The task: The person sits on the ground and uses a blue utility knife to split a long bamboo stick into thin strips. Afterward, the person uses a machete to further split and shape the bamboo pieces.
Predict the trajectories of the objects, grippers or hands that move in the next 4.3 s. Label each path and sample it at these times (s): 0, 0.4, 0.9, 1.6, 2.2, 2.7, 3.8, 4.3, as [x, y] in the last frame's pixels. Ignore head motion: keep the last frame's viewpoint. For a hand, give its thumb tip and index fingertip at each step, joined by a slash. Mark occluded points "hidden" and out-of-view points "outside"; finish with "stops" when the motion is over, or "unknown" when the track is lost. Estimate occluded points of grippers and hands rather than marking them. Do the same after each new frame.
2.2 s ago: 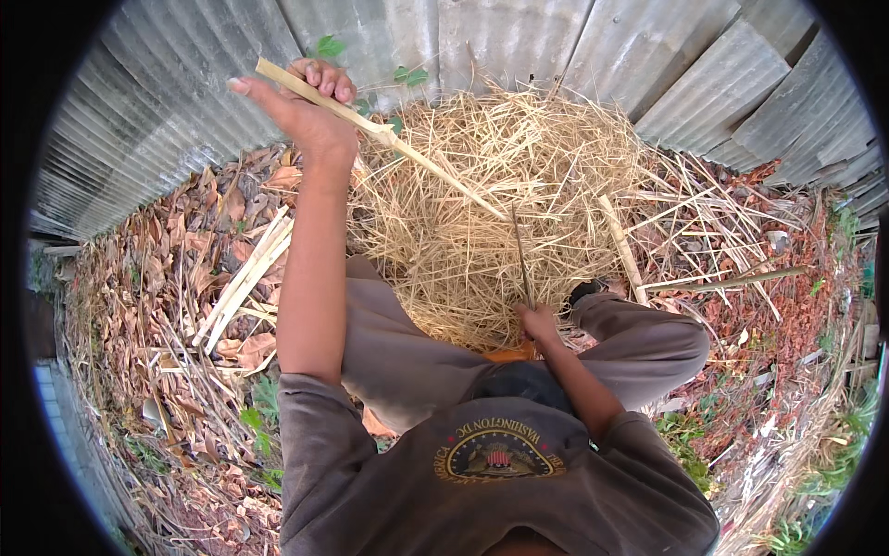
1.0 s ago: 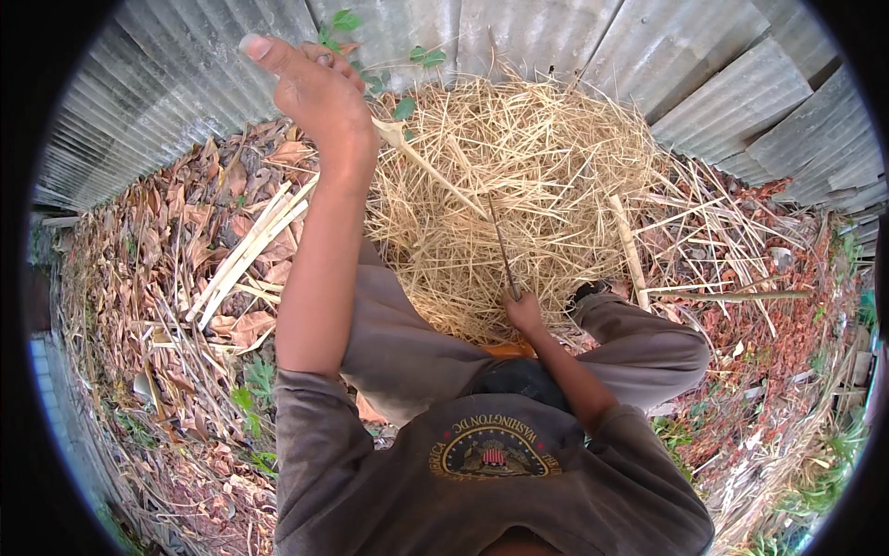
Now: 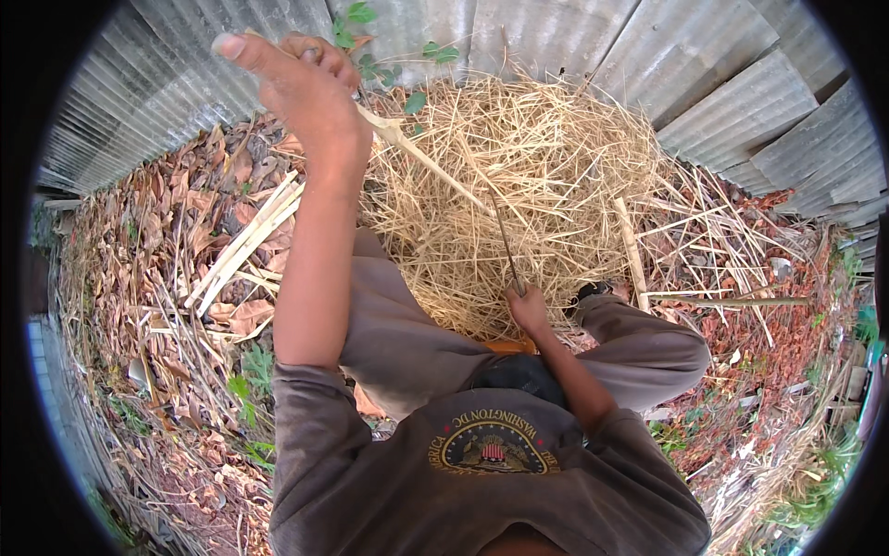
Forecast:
pale bamboo strip: [403, 142] [405, 132] [373, 134] [353, 159] [330, 153] [340, 152] [328, 146] [330, 147]
machete with wooden handle: [506, 247] [526, 238] [477, 240] [471, 253] [468, 252] [495, 244] [467, 250] [477, 136]
left hand: [210, 60]/[303, 71] [211, 79]/[302, 72] [195, 63]/[277, 78] [212, 89]/[278, 115] [191, 91]/[255, 113] [206, 83]/[270, 95] [187, 73]/[247, 90] [192, 86]/[254, 102]
right hand: [508, 289]/[513, 298] [520, 273]/[523, 283] [480, 276]/[487, 284] [480, 288]/[488, 297] [482, 295]/[489, 304] [501, 276]/[507, 286] [482, 285]/[490, 291] [472, 220]/[488, 234]

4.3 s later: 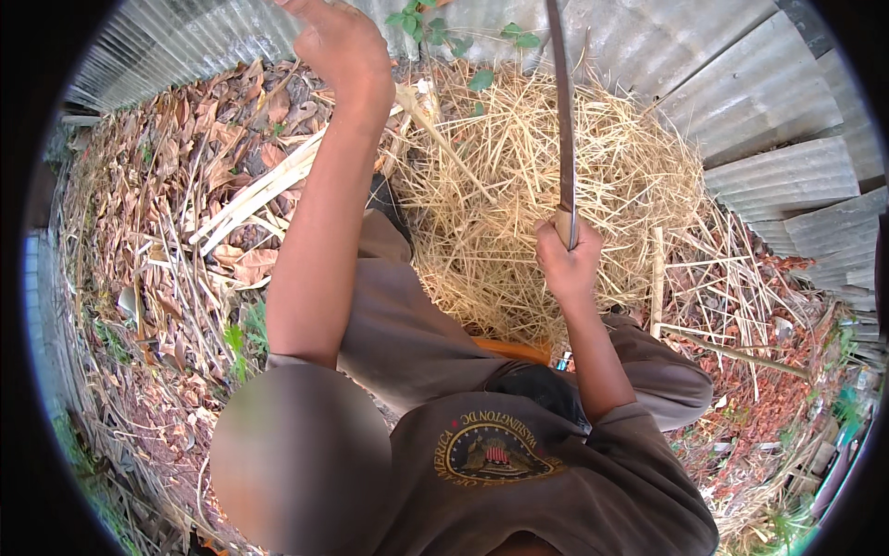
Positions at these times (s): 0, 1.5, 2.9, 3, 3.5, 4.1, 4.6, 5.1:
pale bamboo strip: [417, 111] [406, 113] [408, 118] [407, 122] [393, 116] [414, 117] [425, 124] [423, 129]
machete with wooden handle: [565, 139] [631, 146] [520, 220] [551, 172] [540, 206] [519, 235] [519, 238] [525, 233]
left hand: outside/[332, 35] [248, 5]/[304, 35] outside/[329, 23] [258, 4]/[336, 25] [186, 25]/[273, 36] [204, 23]/[291, 37] [262, 9]/[330, 47] [272, 9]/[328, 41]
right hand: [539, 224]/[553, 243] [569, 244]/[577, 251] [527, 275]/[531, 282] [540, 257]/[547, 270] [531, 273]/[537, 285] [513, 275]/[517, 283] [515, 264]/[523, 281] [533, 280]/[534, 294]

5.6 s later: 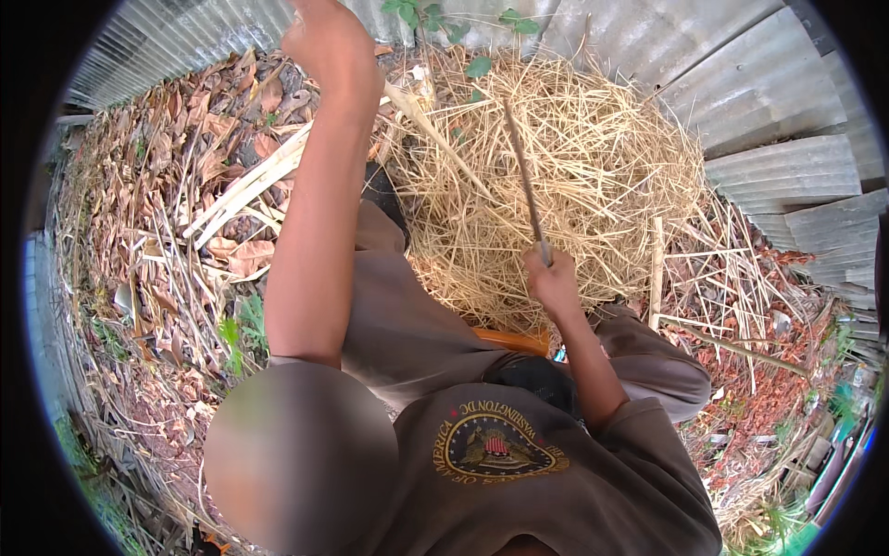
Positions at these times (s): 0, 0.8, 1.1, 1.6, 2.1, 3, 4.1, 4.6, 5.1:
pale bamboo strip: [415, 114] [403, 122] [415, 110] [392, 117] [412, 103] [410, 107] [399, 114] [397, 114] [402, 90]
machete with wooden handle: [529, 192] [514, 213] [524, 250] [571, 152] [559, 145] [505, 177] [546, 156] [529, 166] [534, 164]
left hand: outside/[332, 28] outside/[315, 30] outside/[303, 25] outside/[262, 43] outside/[334, 26] outside/[332, 13] outside/[337, 19] outside/[334, 21] outside/[319, 3]
right hand: [527, 258]/[533, 275] [521, 259]/[523, 272] [521, 268]/[521, 281] [555, 225]/[557, 239] [535, 228]/[543, 239] [507, 232]/[512, 245] [533, 238]/[537, 252] [529, 237]/[532, 248] [531, 229]/[534, 239]

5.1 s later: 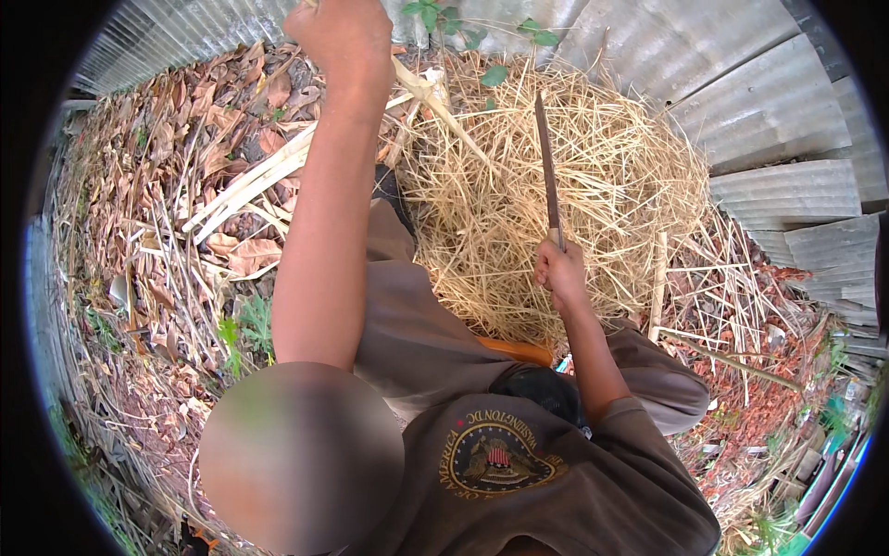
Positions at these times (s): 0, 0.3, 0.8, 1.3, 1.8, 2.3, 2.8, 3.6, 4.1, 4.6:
pale bamboo strip: [431, 99] [409, 103] [413, 99] [403, 112] [363, 124] [356, 139] [363, 123] stops
machete with wooden handle: [549, 178] [606, 129] [524, 163] [511, 192] [502, 226] [492, 230] [496, 239] [583, 173] [560, 188] [498, 224]
left hand: outside outside/[314, 7] outside/[314, 12] [277, 7]/[316, 33] [236, 35]/[279, 55] [229, 51]/[252, 80] [242, 28]/[286, 55] [259, 18]/[274, 58] [254, 11]/[275, 47] [247, 20]/[278, 48]
right hand: [542, 243]/[546, 252] [569, 208]/[574, 221] [517, 223]/[520, 234] [507, 239]/[513, 248] [501, 262]/[507, 268] [495, 269]/[498, 271] [499, 271]/[501, 276] [519, 241]/[522, 249] [513, 253]/[512, 255] [504, 265]/[509, 273]

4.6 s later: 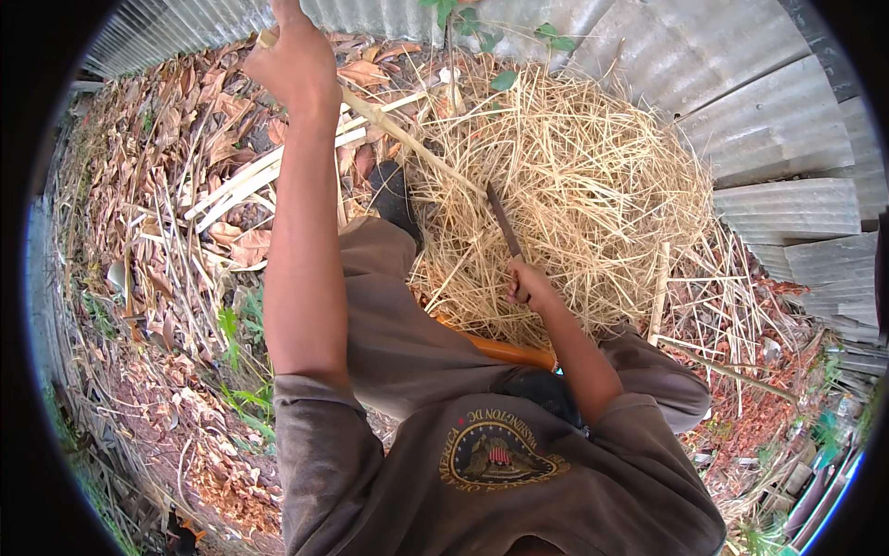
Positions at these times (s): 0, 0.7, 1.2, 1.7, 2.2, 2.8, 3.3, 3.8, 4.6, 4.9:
pale bamboo strip: [382, 120] [383, 126] [380, 124] [373, 124] [366, 129] [368, 131] [371, 126] [370, 122] [372, 147] [353, 152]
machete with wooden handle: [506, 227] [491, 256] [491, 256] [500, 238] [569, 185] [581, 174] [507, 214] [491, 234] [554, 209] [561, 197]
left hand: [272, 3]/[302, 35] outside/[305, 35] outside/[298, 33] [255, 7]/[285, 40] [254, 7]/[282, 38] [261, 9]/[280, 39] [286, 1]/[280, 36] [272, 5]/[291, 38] [252, 25]/[248, 75] [227, 42]/[218, 91]
right hand: [510, 267]/[515, 276] [500, 271]/[504, 279] [497, 271]/[501, 276] [497, 268]/[498, 278] [509, 254]/[510, 264] [516, 250]/[516, 258] [514, 262]/[519, 268] [494, 277]/[500, 282] [542, 278]/[543, 284] [544, 265]/[548, 276]

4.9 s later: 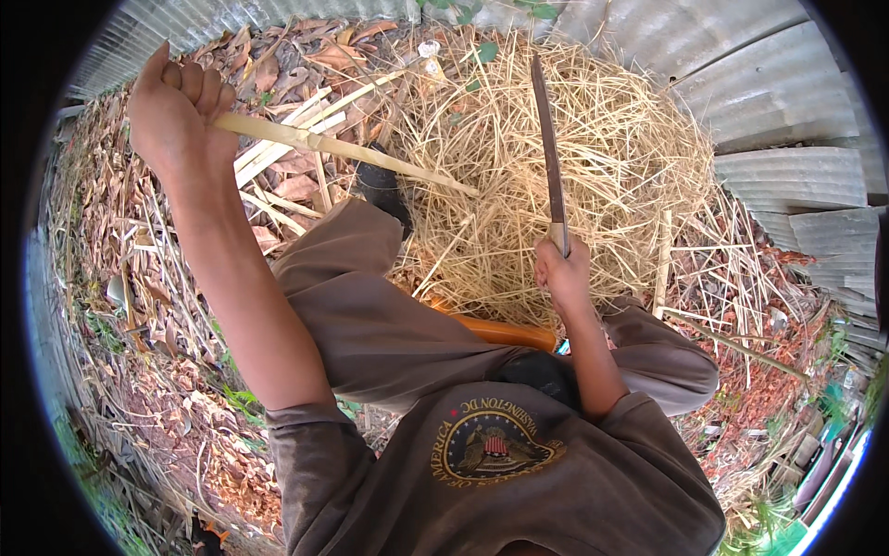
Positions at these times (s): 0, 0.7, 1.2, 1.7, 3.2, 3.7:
pale bamboo strip: [311, 140] [298, 141] [299, 132] [208, 135] [655, 138] [532, 6]
machete with wooden handle: [551, 167] [488, 192] [514, 201] [563, 214] [710, 131] [628, 215]
left hand: [169, 52]/[162, 103] [173, 66]/[181, 59] [182, 62]/[191, 68] unknown
right hand: [538, 241]/[543, 252] [492, 252]/[495, 259] [522, 267]/[531, 275] [551, 291]/[556, 301] [653, 233]/[639, 218] [590, 280]/[597, 294]

